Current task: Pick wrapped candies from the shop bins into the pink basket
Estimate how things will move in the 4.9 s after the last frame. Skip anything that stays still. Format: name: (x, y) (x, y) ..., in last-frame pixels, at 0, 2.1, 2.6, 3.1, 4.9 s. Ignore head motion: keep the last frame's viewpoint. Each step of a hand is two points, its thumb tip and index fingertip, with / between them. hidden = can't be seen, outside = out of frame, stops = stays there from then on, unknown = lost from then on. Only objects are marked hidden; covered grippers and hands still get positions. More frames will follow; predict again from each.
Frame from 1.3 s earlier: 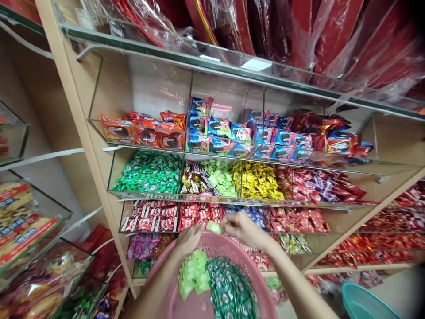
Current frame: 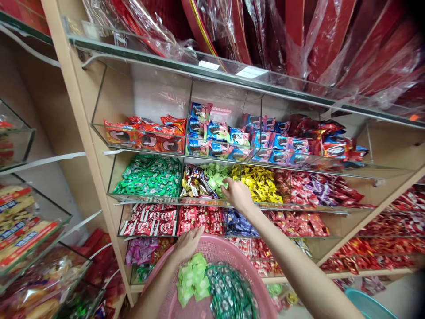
pink plastic basket: (209, 284) (208, 278) (204, 269) (206, 265) (209, 290)
left hand: (202, 228)/(203, 230) (203, 229)/(204, 238) (204, 227)/(206, 232) (204, 228)/(205, 235) (204, 231)/(204, 240)
right hand: (221, 186)/(223, 184) (202, 258)/(199, 256) (213, 226)/(209, 232) (220, 190)/(221, 189) (210, 271)/(212, 274)

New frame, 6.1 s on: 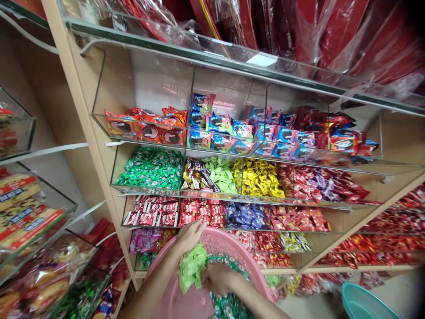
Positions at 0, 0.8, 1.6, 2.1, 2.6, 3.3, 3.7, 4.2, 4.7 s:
pink plastic basket: (207, 280) (209, 272) (209, 270) (210, 282) (208, 281) (208, 265) (206, 261) (208, 266) (208, 276)

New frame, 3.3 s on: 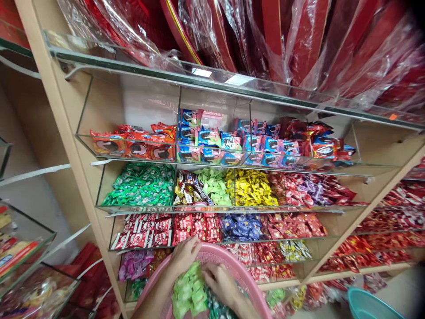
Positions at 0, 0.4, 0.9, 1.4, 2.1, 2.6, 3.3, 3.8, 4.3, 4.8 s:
pink plastic basket: (206, 289) (204, 285) (207, 290) (207, 302) (208, 303) (208, 303) (207, 300) (207, 296) (207, 295) (208, 302)
right hand: (204, 270)/(202, 277) (219, 211)/(217, 214) unknown

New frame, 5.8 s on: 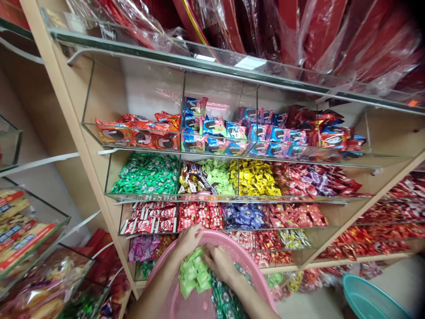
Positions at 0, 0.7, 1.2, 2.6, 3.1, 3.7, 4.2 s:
pink plastic basket: (210, 281) (222, 282) (232, 270) (233, 274) (230, 279) (241, 291) (242, 290)
left hand: (202, 231)/(205, 231) (211, 235)/(211, 236) (224, 231)/(224, 234) (223, 232)/(220, 232) (218, 230)/(214, 229) (224, 229)/(221, 229) (222, 227)/(225, 230)
right hand: (206, 255)/(204, 252) (217, 252)/(212, 254) (232, 246)/(227, 250) unknown

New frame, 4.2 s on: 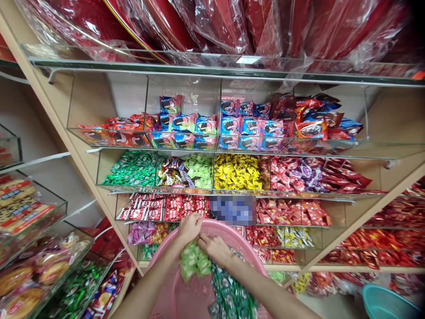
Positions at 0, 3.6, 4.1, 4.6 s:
pink plastic basket: (209, 276) outside outside outside
left hand: (200, 219)/(204, 222) outside outside outside

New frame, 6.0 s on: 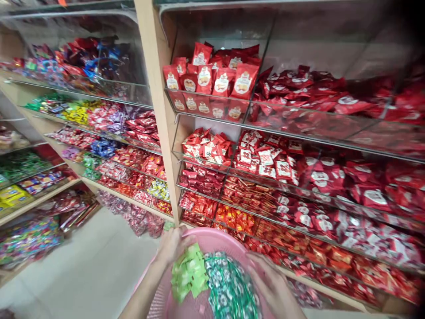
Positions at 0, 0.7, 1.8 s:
pink plastic basket: (206, 281) (118, 279) (123, 216)
left hand: (192, 235)/(186, 240) (89, 238)/(79, 250) (109, 192)/(103, 199)
right hand: (250, 269)/(244, 257) (214, 273)/(217, 267) (160, 209)/(163, 209)

